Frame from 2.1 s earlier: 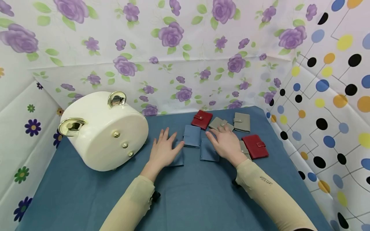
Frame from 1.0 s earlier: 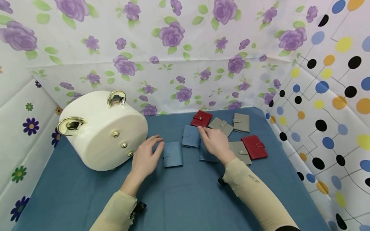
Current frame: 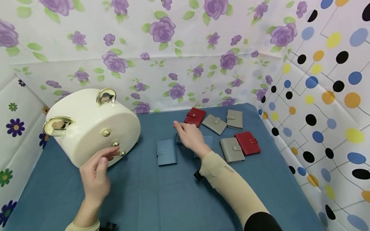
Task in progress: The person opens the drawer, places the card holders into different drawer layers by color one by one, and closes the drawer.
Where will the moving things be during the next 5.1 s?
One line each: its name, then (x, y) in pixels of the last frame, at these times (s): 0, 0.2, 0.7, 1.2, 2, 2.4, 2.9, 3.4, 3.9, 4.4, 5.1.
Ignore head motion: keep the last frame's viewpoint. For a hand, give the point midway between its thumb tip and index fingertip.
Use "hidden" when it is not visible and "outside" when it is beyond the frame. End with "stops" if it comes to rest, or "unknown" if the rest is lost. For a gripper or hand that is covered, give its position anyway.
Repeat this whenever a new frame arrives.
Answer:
cream drawer organizer with gold ears: (95, 130) (95, 130) (95, 130) (95, 130) (95, 129) (95, 128) (104, 123) (115, 116) (120, 112) (123, 109) (124, 109)
cream drawer with gold knob: (105, 130) (105, 130) (105, 130) (105, 130) (105, 130) (104, 130) (108, 128) (115, 123) (118, 118) (121, 116) (122, 114)
left hand: (110, 150) (96, 151) (67, 155) (56, 155) (63, 142) (61, 140) (68, 130) (80, 117) (85, 110) (91, 106) (93, 104)
right hand: (172, 124) (167, 125) (158, 121) (144, 112) (131, 109) (132, 110) (138, 109) (145, 109) (149, 109) (152, 108) (153, 108)

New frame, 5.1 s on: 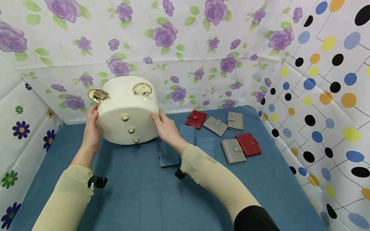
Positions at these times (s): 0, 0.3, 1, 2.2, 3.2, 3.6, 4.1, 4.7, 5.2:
cream drawer with gold knob: (125, 116) (126, 116) (126, 116) (125, 116) (126, 116) (126, 118) (126, 120) (126, 124) (125, 126)
left hand: (97, 106) (97, 104) (108, 101) (109, 105) stops
right hand: (155, 110) (161, 108) (132, 126) (123, 119) (123, 120) (124, 122) (123, 127) (122, 133) (122, 138)

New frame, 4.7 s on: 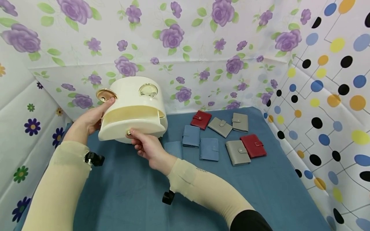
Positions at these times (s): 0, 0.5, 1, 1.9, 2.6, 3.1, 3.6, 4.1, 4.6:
right hand: (129, 132) (129, 137) (129, 140) (128, 143) (132, 157) (146, 157) (156, 154) (164, 152) (169, 153)

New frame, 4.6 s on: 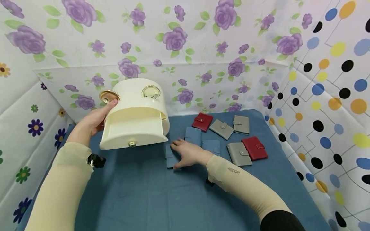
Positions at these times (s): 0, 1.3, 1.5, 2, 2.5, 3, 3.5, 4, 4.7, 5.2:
blue card holder: (172, 157) (172, 157) (172, 157) (172, 157) (172, 157) (172, 157) (169, 160) (170, 158) (173, 151) (177, 141)
right hand: (170, 155) (173, 157) (173, 158) (173, 158) (172, 158) (171, 158) (170, 159) (169, 157) (173, 150) (176, 141)

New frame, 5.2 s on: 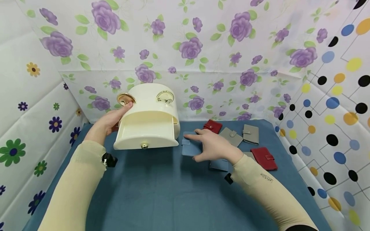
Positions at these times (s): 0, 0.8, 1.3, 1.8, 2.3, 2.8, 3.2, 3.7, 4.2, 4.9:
blue card holder: (192, 144) (189, 130) (182, 128) (171, 130) (157, 127) (143, 124) (140, 125) (139, 127) (138, 128) (141, 127)
right hand: (187, 145) (184, 131) (177, 129) (166, 131) (152, 128) (138, 125) (136, 126) stops

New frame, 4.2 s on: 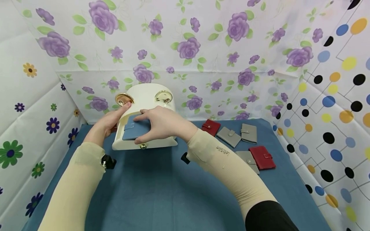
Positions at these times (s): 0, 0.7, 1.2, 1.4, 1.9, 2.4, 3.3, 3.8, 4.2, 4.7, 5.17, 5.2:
right hand: (134, 130) (136, 129) (138, 127) (140, 125) (149, 121) (161, 118) (194, 138) (207, 153) (210, 160) (215, 156) stops

